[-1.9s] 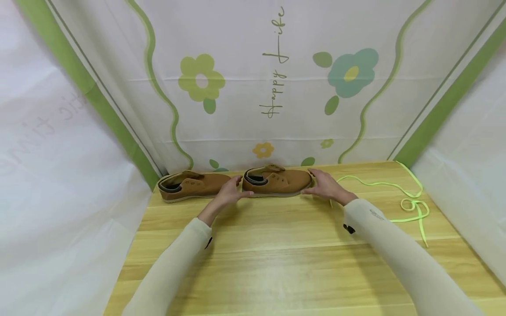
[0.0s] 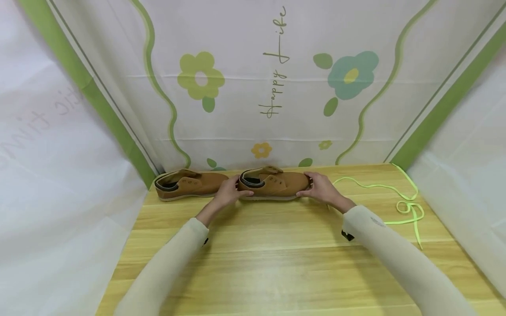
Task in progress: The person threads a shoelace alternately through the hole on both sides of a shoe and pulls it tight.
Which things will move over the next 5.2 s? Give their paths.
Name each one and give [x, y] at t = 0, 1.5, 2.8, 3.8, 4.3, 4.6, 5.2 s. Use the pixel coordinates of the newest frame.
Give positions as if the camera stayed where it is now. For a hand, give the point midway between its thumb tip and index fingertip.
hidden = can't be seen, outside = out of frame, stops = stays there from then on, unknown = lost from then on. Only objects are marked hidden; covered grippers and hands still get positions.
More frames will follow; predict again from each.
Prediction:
brown leather shoe: [274, 185] [273, 222] [271, 229] stops
left hand: [250, 188] [244, 227] [242, 234] [251, 225] [262, 225] [268, 226] [274, 228]
right hand: [301, 184] [305, 222] [304, 228] [338, 221] [353, 223] [354, 225] [358, 225]

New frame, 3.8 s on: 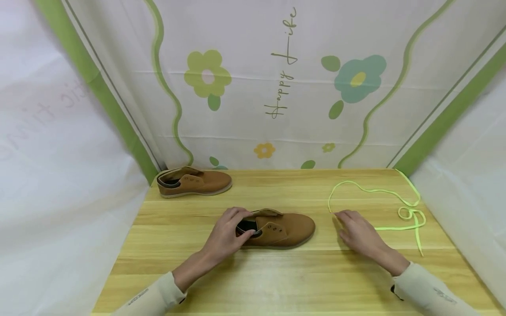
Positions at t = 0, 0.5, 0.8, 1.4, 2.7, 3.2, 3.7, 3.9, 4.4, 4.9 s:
neon green shoelace: [410, 217] [410, 216] [411, 216] [410, 216] [389, 217] [379, 220] [369, 224] [368, 225] [364, 225] [362, 226]
left hand: [253, 226] [264, 226] [270, 227] [276, 229] [276, 232] stops
right hand: [340, 224] [354, 226] [356, 229] [359, 229] [321, 232] [309, 241] [296, 243] [293, 244] [288, 242] [286, 239]

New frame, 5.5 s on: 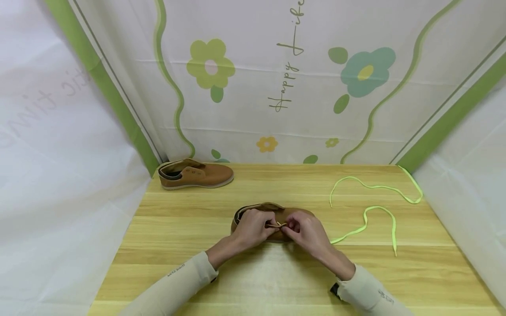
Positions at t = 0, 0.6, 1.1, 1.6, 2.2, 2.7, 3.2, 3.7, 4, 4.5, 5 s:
neon green shoelace: [366, 222] [365, 221] [364, 221] [362, 221] [362, 221] [362, 221] [357, 221] [348, 222] [323, 233] [316, 236] [302, 242]
right hand: [285, 229] [283, 230] [280, 231] [280, 231] [281, 230] [282, 228] [285, 219] [295, 210] [304, 204] [322, 195] [346, 189]

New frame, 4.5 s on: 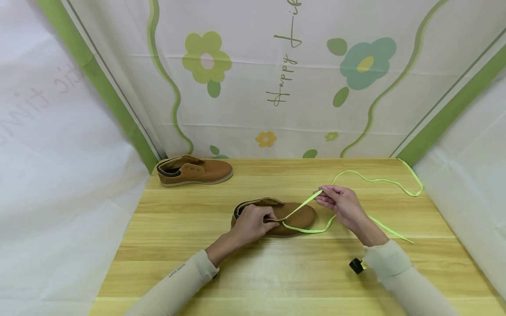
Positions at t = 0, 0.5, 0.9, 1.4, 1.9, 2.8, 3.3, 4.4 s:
neon green shoelace: [315, 231] [302, 237] [297, 235] [293, 234] [293, 233] [294, 232] [296, 231] [297, 227]
left hand: [278, 226] [278, 226] [278, 226] [278, 226] [279, 225] [277, 201] [278, 202] [276, 198]
right hand: [322, 190] [346, 184] [359, 183] [371, 182] [366, 182] [329, 195] [314, 200] [288, 209]

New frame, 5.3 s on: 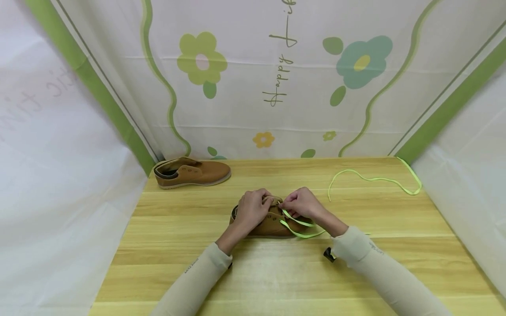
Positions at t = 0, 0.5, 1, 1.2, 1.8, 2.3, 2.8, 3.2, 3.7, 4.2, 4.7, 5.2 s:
neon green shoelace: [296, 226] [291, 230] [290, 229] [290, 228] [287, 222] [288, 219] [284, 215] [284, 213] [280, 211] stops
right hand: [282, 210] [281, 208] [279, 203] [278, 204] [277, 205] [295, 187] [325, 174] [346, 173] [361, 176] [368, 181] [374, 182] [354, 178]

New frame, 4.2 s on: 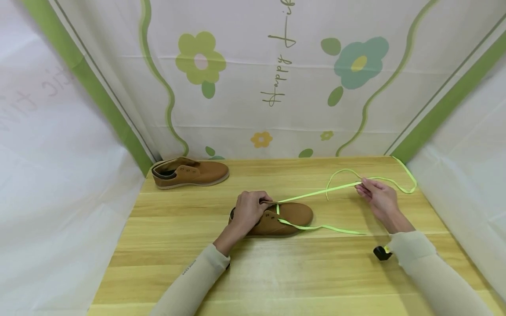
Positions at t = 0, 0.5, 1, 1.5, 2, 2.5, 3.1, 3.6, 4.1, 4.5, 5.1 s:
left hand: [272, 204] [272, 204] [274, 204] [271, 202] [271, 217] [271, 218] [271, 217] [270, 218] [270, 218] [268, 219] [269, 223]
right hand: [366, 180] [371, 181] [352, 177] [328, 176] [317, 184] [298, 207] [286, 224] [281, 227] [278, 226] [277, 225] [277, 222]

